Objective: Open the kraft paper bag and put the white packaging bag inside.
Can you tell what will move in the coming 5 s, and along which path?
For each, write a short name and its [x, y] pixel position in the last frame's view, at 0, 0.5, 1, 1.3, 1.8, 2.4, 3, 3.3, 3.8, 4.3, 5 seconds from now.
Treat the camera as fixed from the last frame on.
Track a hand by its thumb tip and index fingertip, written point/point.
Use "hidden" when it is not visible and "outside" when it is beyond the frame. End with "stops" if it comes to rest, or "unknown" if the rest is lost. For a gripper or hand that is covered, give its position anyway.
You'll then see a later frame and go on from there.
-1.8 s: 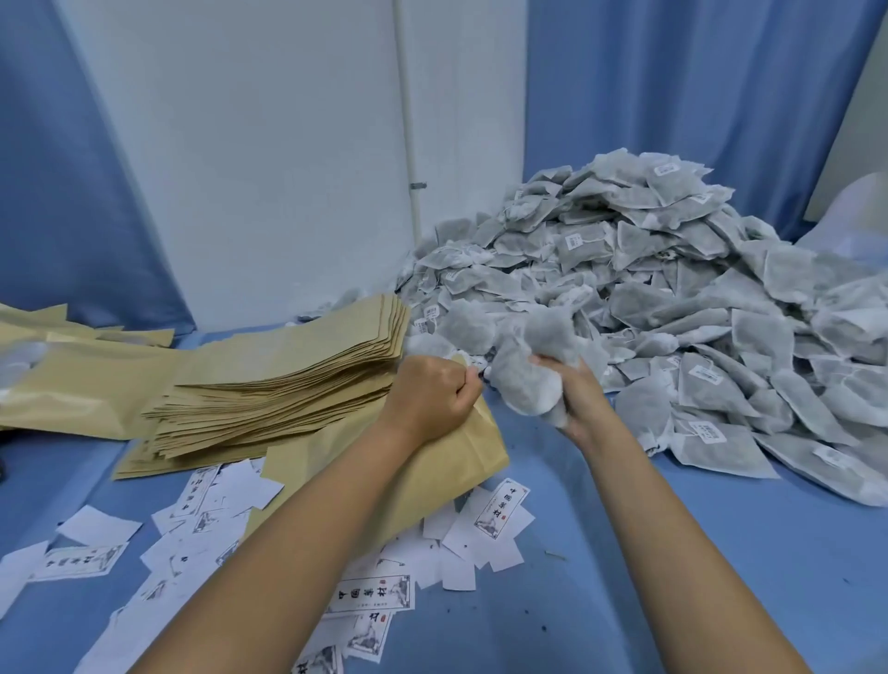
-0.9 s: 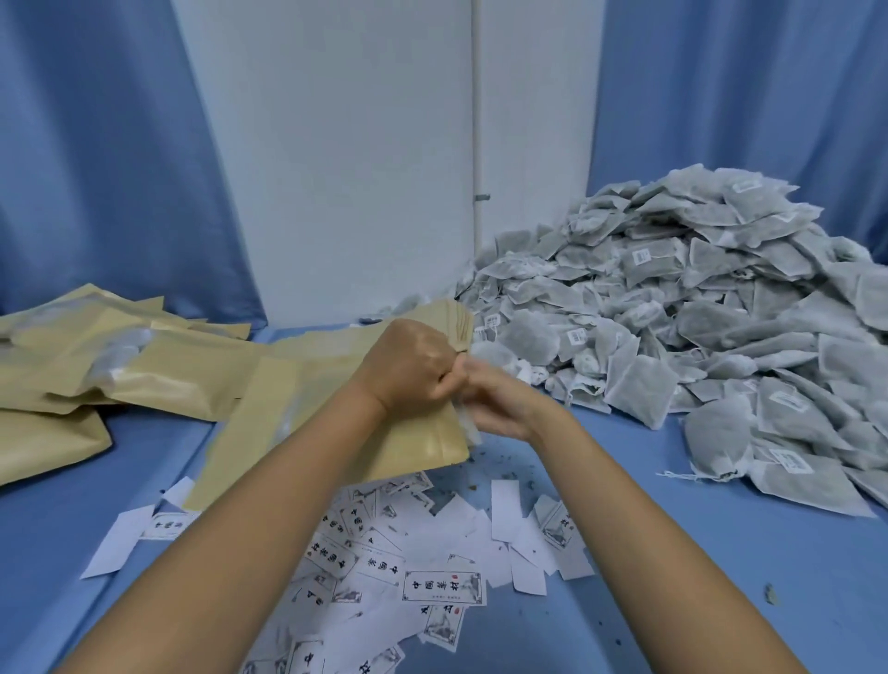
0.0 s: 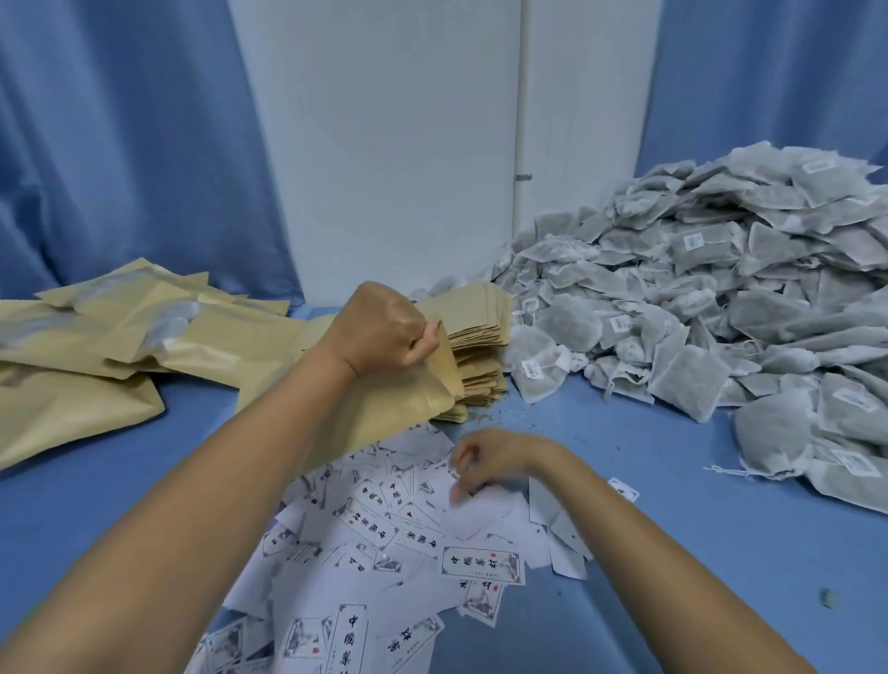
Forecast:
kraft paper bag with window: [364, 396] [377, 431] [375, 432] [372, 438] [382, 426] [411, 322] [416, 352] stops
white label card: hidden [492, 466] [510, 382] hidden hidden hidden hidden hidden hidden hidden hidden
left hand: [430, 310]/[395, 342] [454, 348]/[418, 379] [441, 342]/[412, 376] [447, 345]/[428, 375] [430, 321]/[403, 357] [395, 371]/[337, 361] [410, 424]/[402, 407] [404, 424]/[397, 404] [408, 423]/[400, 405] [410, 422]/[401, 405] [416, 420]/[406, 402]
right hand: [458, 497]/[458, 470] [467, 443]/[474, 451] [509, 360]/[511, 358] [431, 356]/[427, 364] [451, 331]/[431, 358] [480, 350]/[472, 343] [486, 392]/[496, 388] [499, 392]/[497, 397] [490, 388]/[492, 390] [467, 391]/[474, 403] [458, 398]/[467, 416]

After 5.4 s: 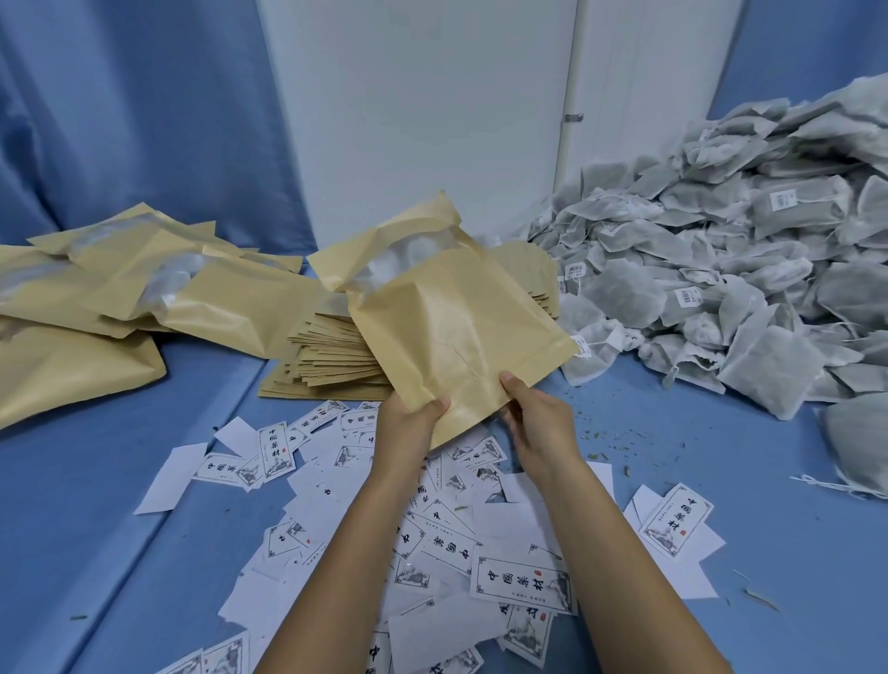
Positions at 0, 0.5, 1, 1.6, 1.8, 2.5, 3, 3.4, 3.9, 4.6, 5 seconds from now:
left hand: [446, 395]/[439, 377] [461, 400]/[453, 386] [453, 401]/[444, 389] [454, 402]/[441, 383] [456, 403]/[442, 383] [456, 403]/[440, 384] [456, 405]/[450, 394] [454, 410]/[455, 421] [459, 404]/[461, 414] [455, 406]/[452, 423] [449, 401]/[451, 416]
right hand: [497, 379]/[496, 387] [493, 386]/[497, 391] [522, 377]/[524, 379] [495, 386]/[497, 400] [489, 389]/[492, 400] [470, 397]/[479, 412] [462, 408]/[463, 412] [487, 381]/[493, 398] [477, 391]/[484, 400] [484, 385]/[484, 402] [459, 405]/[459, 413]

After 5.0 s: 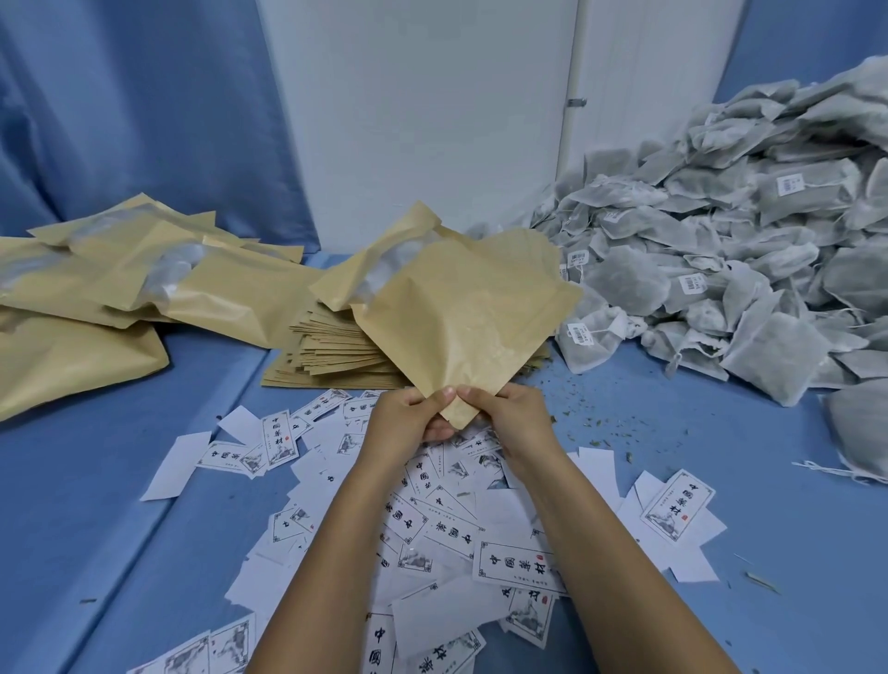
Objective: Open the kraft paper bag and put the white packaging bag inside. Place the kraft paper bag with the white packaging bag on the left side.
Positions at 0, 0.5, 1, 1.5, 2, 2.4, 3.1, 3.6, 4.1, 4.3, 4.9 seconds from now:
kraft paper bag with window: [444, 308] [440, 307] [437, 320] [443, 329] [442, 343] [445, 343] [332, 312] [191, 232] stops
kraft paper bag with window: [520, 249] [520, 249] [520, 249] [520, 249] [520, 249] [520, 249] [520, 249] [520, 249] [370, 290] [382, 331] [483, 466]
left hand: [451, 389]/[453, 403] [450, 379]/[450, 420] [445, 401]/[426, 436] [441, 415]/[412, 445] [436, 440]/[410, 466] [441, 435]/[445, 447] [253, 353]/[244, 338] [168, 296]/[167, 297] [385, 360]/[391, 317] [423, 386]/[424, 380] [605, 404]/[581, 414]
right hand: [461, 392]/[461, 400] [452, 402]/[448, 404] [466, 382]/[469, 390] [508, 364]/[509, 367] [555, 354]/[558, 355] [568, 356]/[564, 360] [366, 349]/[379, 331] [276, 318]/[279, 288] [428, 338]/[420, 339] [439, 389]/[440, 372] [578, 398]/[564, 415]

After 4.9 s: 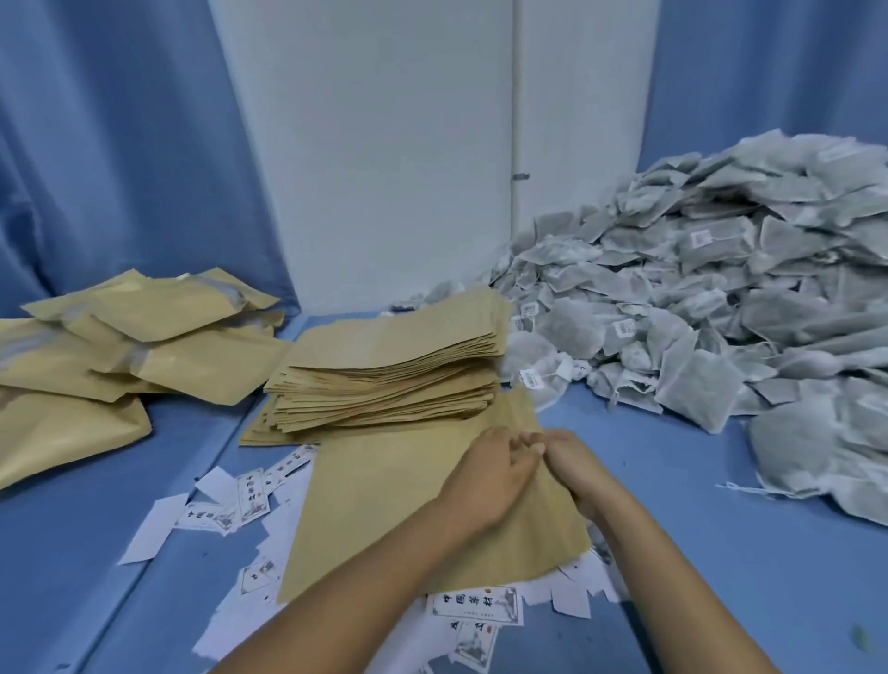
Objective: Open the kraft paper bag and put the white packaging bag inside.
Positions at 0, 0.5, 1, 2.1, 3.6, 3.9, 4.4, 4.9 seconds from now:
kraft paper bag with window: [409, 500] [434, 497] [430, 495] [454, 485] [503, 438] [498, 433] [490, 447] [472, 466]
handful of white sachets: hidden [693, 368] [693, 368] [693, 368] [693, 368] [695, 357] [702, 342] [595, 371]
left hand: [539, 442]/[522, 452] [552, 427]/[535, 444] [524, 456]/[529, 457] [533, 445]/[529, 451] [609, 324]/[563, 350] [607, 352]/[563, 377] [596, 366]/[553, 393] [569, 355]/[533, 382]
right hand: [523, 438]/[511, 454] [546, 418]/[534, 434] [531, 458]/[524, 447] [589, 457]/[594, 455] [591, 349]/[569, 349] [624, 359]/[654, 321] [707, 344]/[740, 352] [587, 402]/[570, 375]

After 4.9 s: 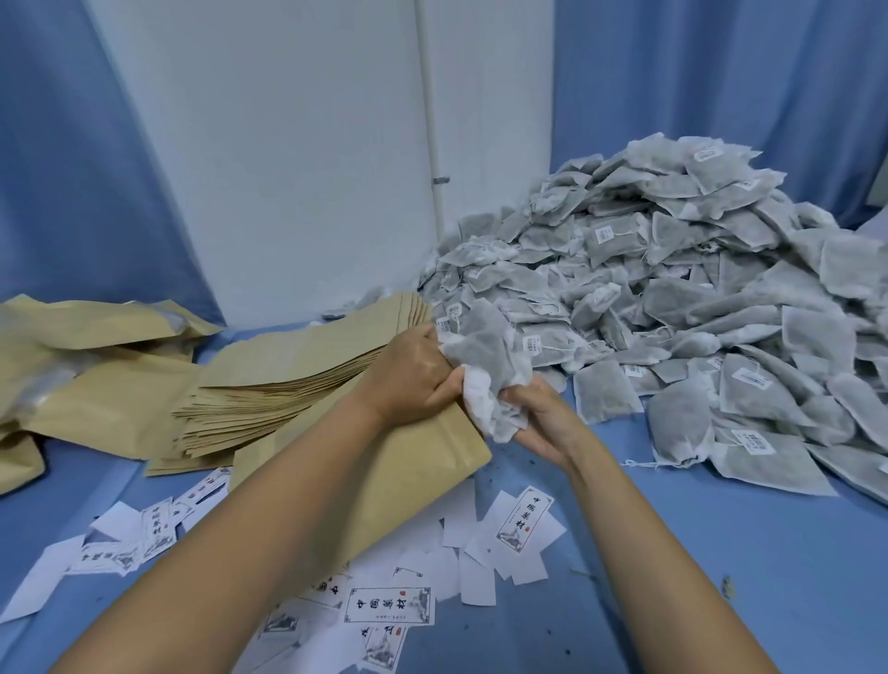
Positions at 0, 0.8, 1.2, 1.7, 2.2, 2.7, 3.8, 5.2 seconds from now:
kraft paper bag with window: [372, 472] [345, 465] [338, 452] [337, 456] [280, 467] [238, 473] [235, 499] [296, 318]
handful of white sachets: hidden [524, 391] [514, 395] [463, 380] hidden hidden hidden hidden
left hand: [461, 355]/[433, 384] [497, 364]/[466, 387] [442, 362]/[415, 386] [431, 350]/[411, 376] [355, 345]/[329, 374] [307, 367]/[277, 394] [307, 363]/[283, 395] [294, 389]/[219, 357]
right hand: [488, 399]/[471, 373] [469, 330]/[481, 341] [486, 399]/[511, 365] [469, 388]/[445, 378] [334, 376]/[330, 384] [372, 463]/[380, 473] [308, 388]/[294, 407] [387, 347]/[383, 322]

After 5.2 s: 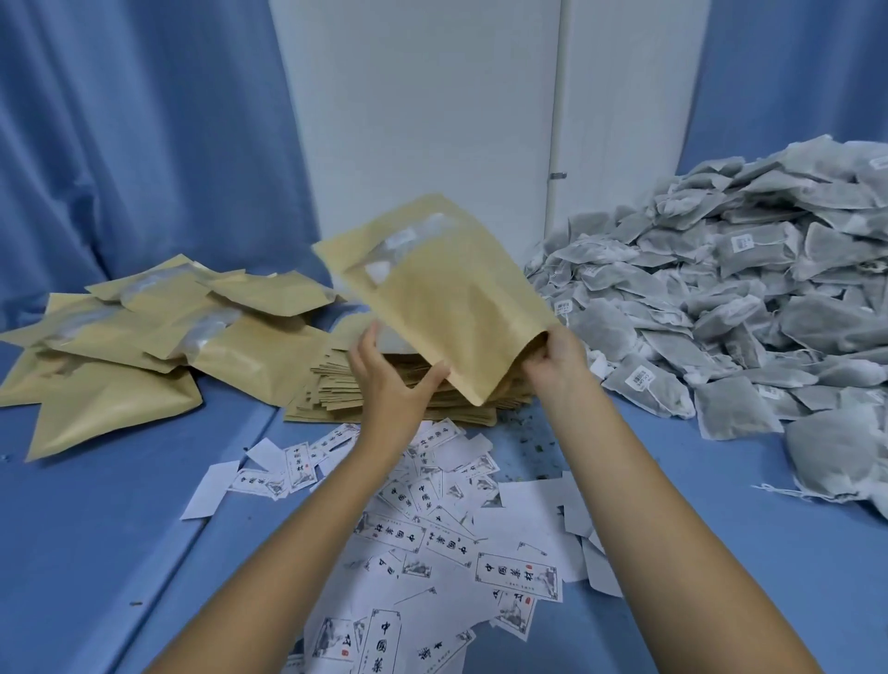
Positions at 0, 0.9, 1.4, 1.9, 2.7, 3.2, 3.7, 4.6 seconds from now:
kraft paper bag with window: [441, 295] [444, 360] [442, 351] [451, 364] stops
left hand: [445, 359]/[379, 322] [436, 431]/[430, 415] [439, 435]/[430, 414] [448, 438]/[438, 416] [455, 438]/[447, 417] [454, 433]/[445, 421] [456, 428]/[447, 418] [444, 438]/[446, 427]
right hand: [524, 331]/[520, 308] [534, 386]/[537, 389] [514, 393]/[516, 404] [505, 404]/[513, 414] [494, 416]/[498, 423] [489, 416]/[496, 421] [475, 414]/[496, 433] [452, 433]/[454, 437]

